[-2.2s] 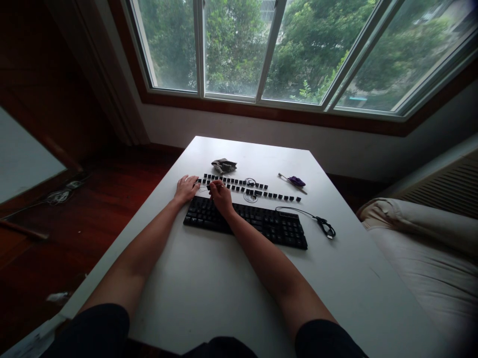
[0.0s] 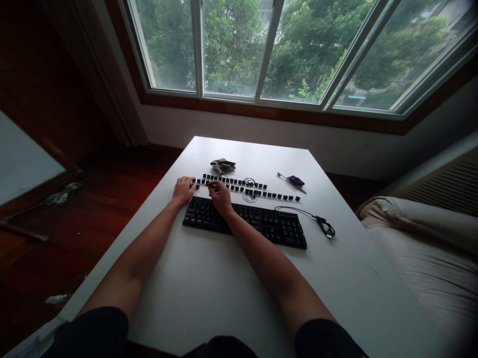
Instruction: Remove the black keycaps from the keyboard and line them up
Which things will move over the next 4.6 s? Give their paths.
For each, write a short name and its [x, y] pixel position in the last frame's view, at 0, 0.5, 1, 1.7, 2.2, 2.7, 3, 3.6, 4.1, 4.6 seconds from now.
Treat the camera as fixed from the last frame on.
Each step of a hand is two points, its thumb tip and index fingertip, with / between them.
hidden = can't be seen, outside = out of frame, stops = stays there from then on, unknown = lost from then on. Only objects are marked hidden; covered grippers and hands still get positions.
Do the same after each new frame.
keycap puller: [211, 187] [210, 186] [210, 186] [203, 193] [201, 197] [210, 199] [215, 195] stops
black keycap: hidden hidden hidden hidden hidden [203, 200] [208, 196] [211, 196] [201, 186] [201, 186]
left hand: [194, 185]/[196, 179] [195, 186]/[196, 179] [194, 185]/[195, 178] [199, 200]/[199, 198] [197, 198]/[197, 198] [196, 197]/[198, 196] [204, 198]/[211, 194] [210, 196]/[213, 199] [202, 188]/[206, 186] [204, 189]/[206, 186]
right hand: [210, 187]/[208, 185] [210, 188]/[208, 186] [211, 186]/[210, 185] [202, 194]/[204, 197] [204, 204]/[197, 203] [211, 200]/[209, 198] [215, 196]/[213, 193] stops

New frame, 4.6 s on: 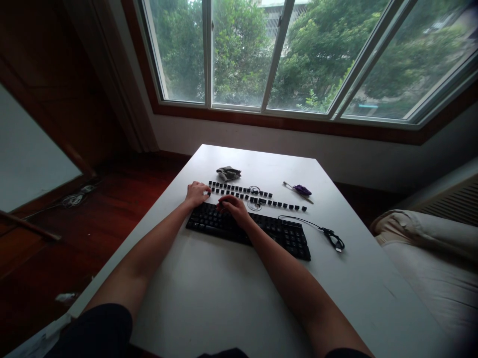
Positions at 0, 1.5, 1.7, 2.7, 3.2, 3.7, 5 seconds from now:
black keycap: hidden hidden hidden hidden [213, 204] [216, 204] [205, 193]
left hand: [209, 195]/[211, 193] [205, 200]/[209, 200] [206, 200]/[209, 200] [202, 203]/[208, 202] [207, 204]/[214, 202] [213, 206]/[218, 206] [208, 195]/[211, 192]
right hand: [222, 202]/[221, 201] [219, 202]/[218, 201] [215, 203]/[214, 202] [213, 204]/[212, 207] [223, 196]/[221, 199] stops

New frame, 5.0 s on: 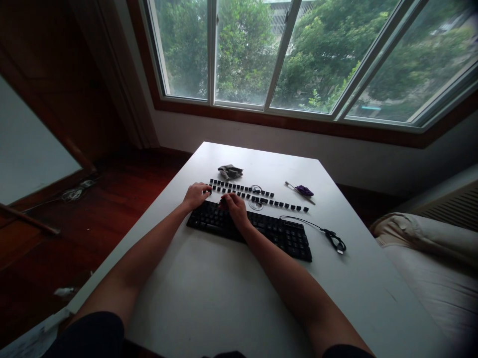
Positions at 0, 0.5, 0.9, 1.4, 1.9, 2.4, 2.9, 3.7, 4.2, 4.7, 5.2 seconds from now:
left hand: [210, 193]/[213, 190] [216, 194]/[220, 192] [215, 194]/[218, 192] [210, 193]/[213, 193] [211, 202]/[216, 201] [210, 203]/[215, 202] [210, 203]/[215, 202] [210, 202]/[216, 201] [219, 204]/[225, 201] [222, 201]/[224, 207] [220, 198]/[225, 204]
right hand: [227, 195]/[223, 199] [227, 195]/[224, 199] [227, 195]/[224, 199] [228, 195]/[228, 193] [221, 197]/[220, 199] [216, 207]/[215, 207] [216, 206]/[214, 207] [226, 195]/[226, 197] [228, 193]/[227, 194] [229, 194]/[227, 195] [234, 191]/[230, 193]

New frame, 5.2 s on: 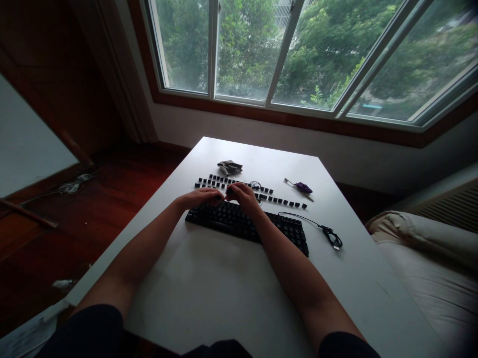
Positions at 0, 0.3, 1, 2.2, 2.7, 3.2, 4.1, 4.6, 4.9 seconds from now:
black keycap: [223, 198] [223, 198] [223, 195] [218, 181] [219, 188] [219, 188] [219, 188] hidden hidden
left hand: [219, 193]/[224, 200] [219, 197]/[223, 199] [222, 195]/[225, 197] [221, 183]/[223, 180] [219, 191]/[222, 189] [220, 191]/[223, 189] [220, 191]/[222, 189] [220, 196]/[221, 195] [219, 200]/[221, 199]
right hand: [233, 187]/[229, 188] [233, 188]/[228, 189] [234, 188]/[231, 189] [240, 186]/[238, 186] [240, 185]/[237, 187] [240, 186]/[237, 187] [240, 186]/[237, 187] [234, 185]/[232, 190] [223, 193]/[223, 197]

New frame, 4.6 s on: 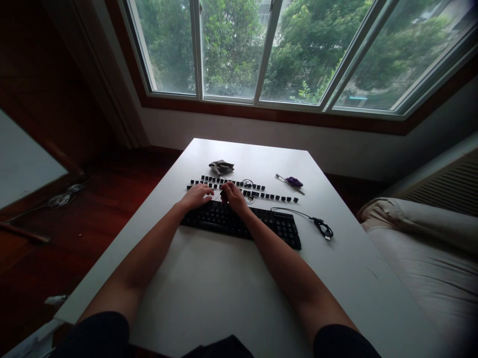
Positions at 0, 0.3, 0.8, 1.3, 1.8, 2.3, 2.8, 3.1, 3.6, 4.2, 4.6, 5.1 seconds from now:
keycap puller: [223, 194] [215, 195] [208, 199] [217, 199] [224, 190] [229, 194] [236, 211] [236, 213] [236, 213] [236, 212] [238, 208] [225, 199]
black keycap: hidden hidden hidden [212, 201] [218, 194] [223, 199] [214, 188] [214, 189] [215, 189] [218, 190] stops
left hand: [212, 197]/[214, 195] [211, 200]/[213, 199] [210, 201]/[212, 202] [211, 201]/[214, 202] [213, 196]/[221, 193] [220, 198]/[225, 201] [215, 191]/[219, 188] [216, 191]/[218, 189] [215, 191]/[218, 190] [217, 192]/[220, 190] [213, 190]/[217, 187] [210, 204]/[214, 203]
right hand: [224, 184]/[222, 189] [214, 193]/[214, 197] [209, 203]/[209, 204] [219, 201]/[216, 203] [224, 186]/[223, 188] [231, 192]/[227, 193] [237, 211]/[233, 211] [235, 213]/[230, 213] [235, 213]/[231, 213] [236, 212]/[231, 213] [238, 205]/[238, 207] [225, 197]/[225, 195]

